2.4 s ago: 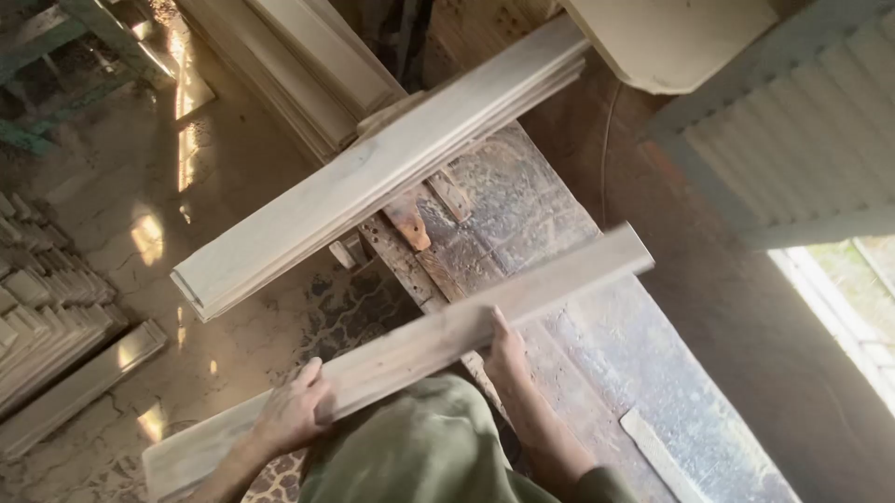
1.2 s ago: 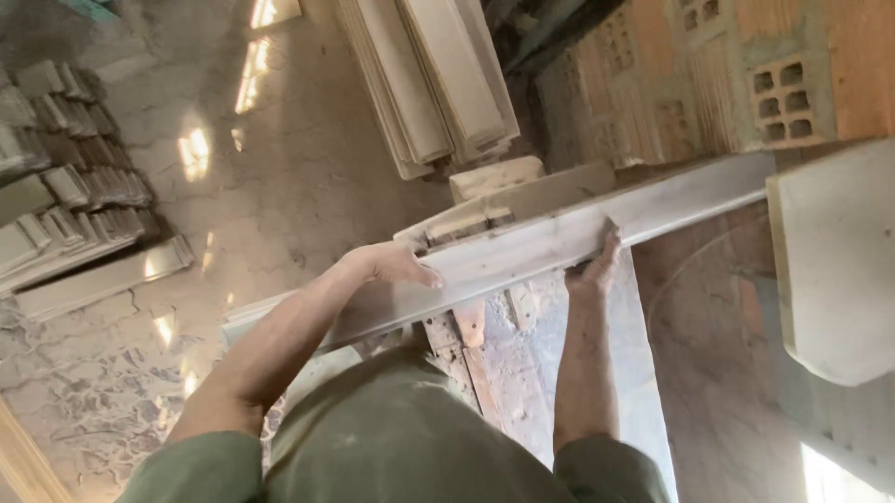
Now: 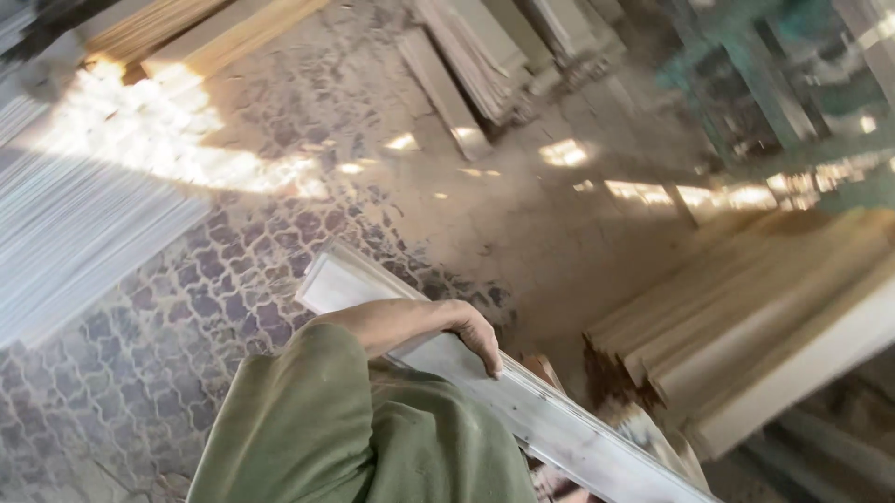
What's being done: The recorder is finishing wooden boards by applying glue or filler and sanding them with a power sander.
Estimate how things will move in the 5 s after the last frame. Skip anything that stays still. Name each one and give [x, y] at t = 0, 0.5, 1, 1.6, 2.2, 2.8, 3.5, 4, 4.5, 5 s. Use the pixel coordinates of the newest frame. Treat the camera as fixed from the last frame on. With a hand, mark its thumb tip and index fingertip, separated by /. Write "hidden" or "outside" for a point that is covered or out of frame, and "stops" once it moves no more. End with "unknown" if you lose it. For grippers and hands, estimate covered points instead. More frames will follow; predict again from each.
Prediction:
bundle of pale wooden boards: [510, 398] [307, 298] [200, 197] [25, 293] outside outside [98, 281] [111, 286] [119, 271] [119, 271]
left hand: [496, 377]/[484, 371] [284, 315]/[305, 292] [138, 265]/[156, 259] outside outside outside [84, 323]/[95, 318] [63, 316]/[59, 326] outside outside

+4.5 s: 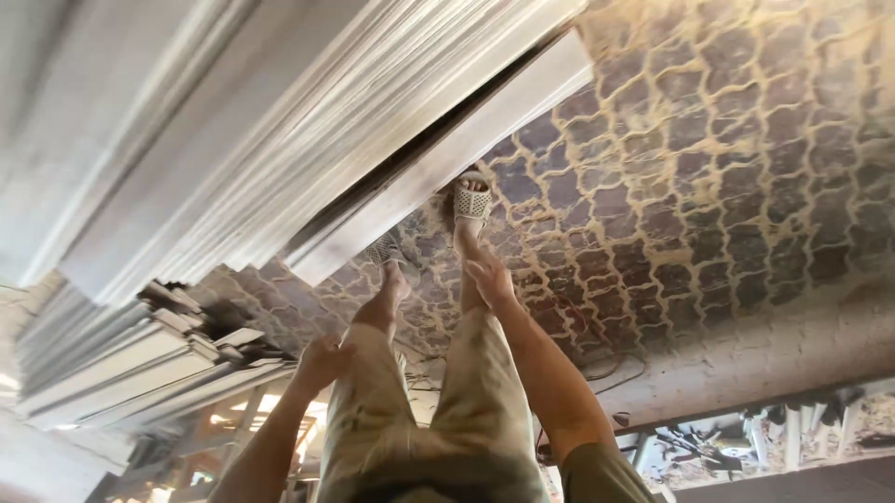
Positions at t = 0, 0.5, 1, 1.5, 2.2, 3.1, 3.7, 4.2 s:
left hand: [356, 348]/[341, 351] [362, 386]/[331, 367] [336, 391]/[306, 353] [248, 404]/[233, 383] [652, 402]/[643, 340] [702, 494]/[714, 459] outside outside/[667, 491]
right hand: [468, 260]/[475, 252] [649, 333]/[659, 331] [585, 360]/[590, 349] [601, 436]/[591, 416] [551, 432]/[546, 432] outside outside outside

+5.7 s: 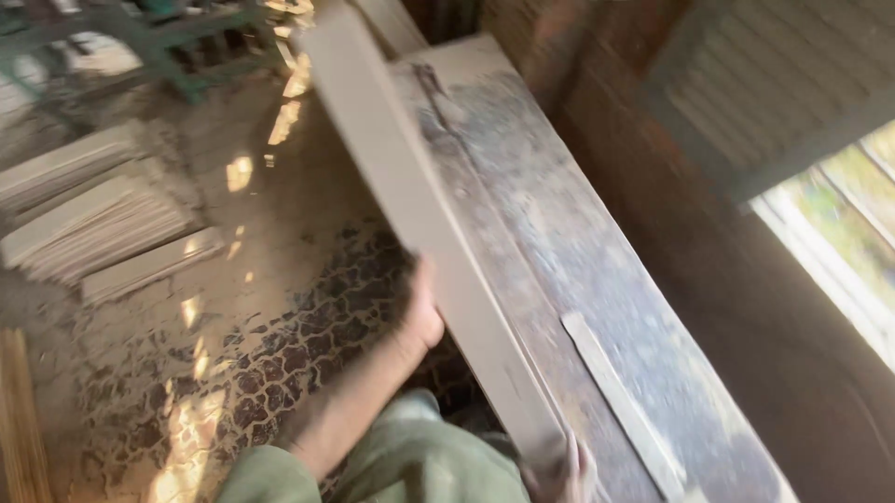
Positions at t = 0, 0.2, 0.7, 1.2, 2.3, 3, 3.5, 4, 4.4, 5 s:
pale wooden board with end defect: [441, 251] [432, 208] [504, 268] [511, 285] [499, 288] [512, 308] stops
white plastic cup of sawdust filler: outside outside outside outside outside outside outside outside outside [548, 435]
small white glue bottle: outside outside outside outside outside outside outside outside outside [547, 434]
left hand: [440, 242]/[450, 248] [406, 134]/[394, 143] [542, 304]/[528, 278] [551, 340]/[543, 316] [527, 283]/[517, 267] [532, 353]/[536, 336] [542, 359]/[537, 333] [582, 437]/[587, 413] [587, 498]/[584, 478] [530, 431]/[506, 418]
right hand: [520, 446]/[569, 416] [513, 415]/[536, 387] [506, 501]/outside outside [488, 498]/outside [517, 465]/[523, 476] outside outside outside [570, 458]/[582, 435]

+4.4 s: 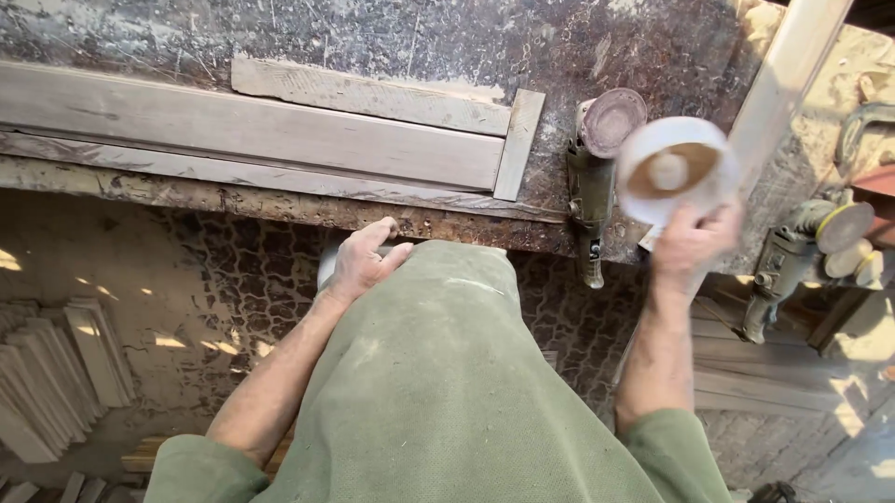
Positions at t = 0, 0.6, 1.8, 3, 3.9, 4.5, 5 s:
white plastic cup of sawdust filler: [674, 170] [330, 245] [5, 145] outside stops
small white glue bottle: [668, 170] [327, 247] outside outside outside outside outside
left hand: [410, 249]/[399, 232] [311, 268]/[309, 256] outside outside outside outside outside
right hand: [692, 195]/[706, 178] [359, 248]/[348, 217] [31, 131]/[15, 100] outside outside outside outside

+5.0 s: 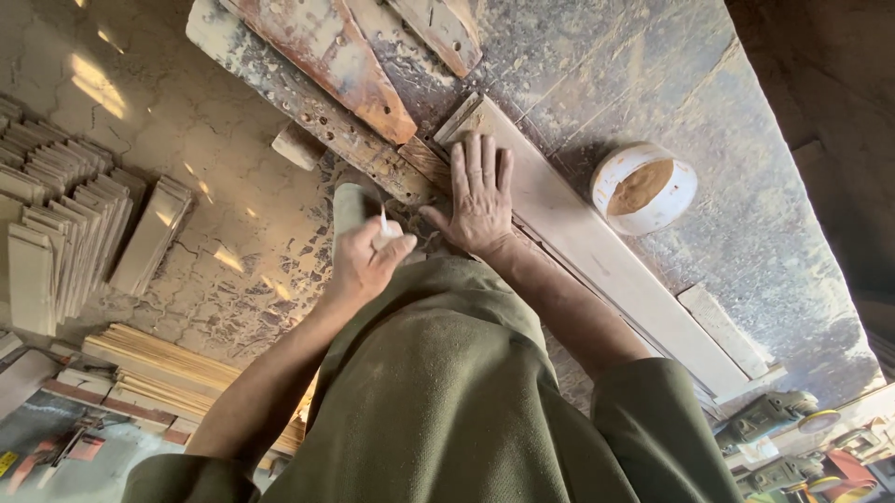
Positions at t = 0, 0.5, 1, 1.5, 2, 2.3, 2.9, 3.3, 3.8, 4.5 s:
small white glue bottle: [387, 232] [440, 185] [460, 158] [459, 158] [468, 162] [460, 153] [438, 176] [407, 185] [334, 177] [321, 168]
left hand: [405, 239]/[396, 240] [448, 193]/[437, 193] [478, 168]/[453, 184] [478, 166]/[451, 185] [483, 171]/[463, 189] [475, 160]/[456, 182] [456, 184]/[430, 200] [433, 192]/[402, 203] [357, 192]/[325, 198] [340, 190]/[310, 188]
right hand: [420, 205]/[460, 140] [477, 236]/[511, 182] [499, 245]/[531, 200] [498, 244]/[530, 200] [499, 244]/[529, 201] [498, 245]/[529, 201] [633, 201]/[636, 199] [645, 185]/[645, 190] [466, 136]/[482, 110] [390, 159]/[457, 112]

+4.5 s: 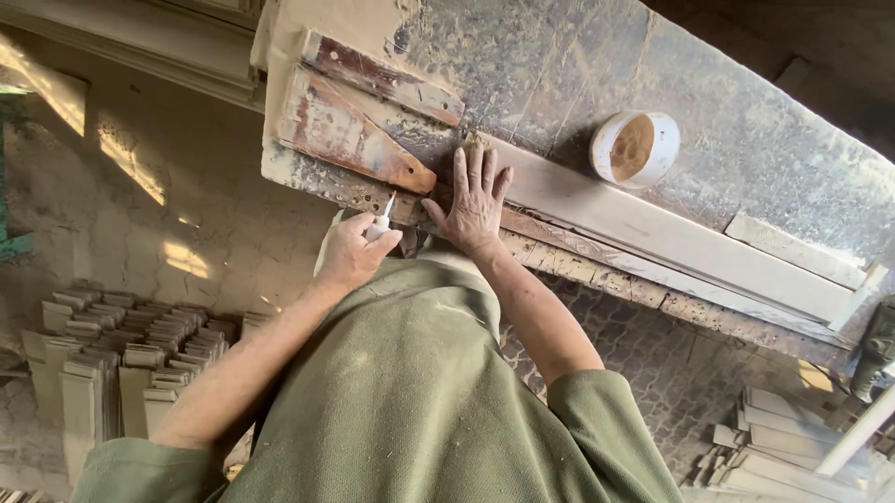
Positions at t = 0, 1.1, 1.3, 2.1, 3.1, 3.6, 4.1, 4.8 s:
small white glue bottle: [379, 225] [398, 195] [447, 191] [468, 177] stops
left hand: [397, 235]/[376, 243] [419, 203]/[400, 212] [460, 199]/[443, 205] [479, 187]/[464, 199] [482, 191]/[469, 201] [480, 191]/[466, 202] [478, 194]/[462, 205] [474, 188]/[458, 199]
right hand: [424, 206]/[462, 149] [494, 194]/[542, 154] [534, 205]/[582, 177] stops

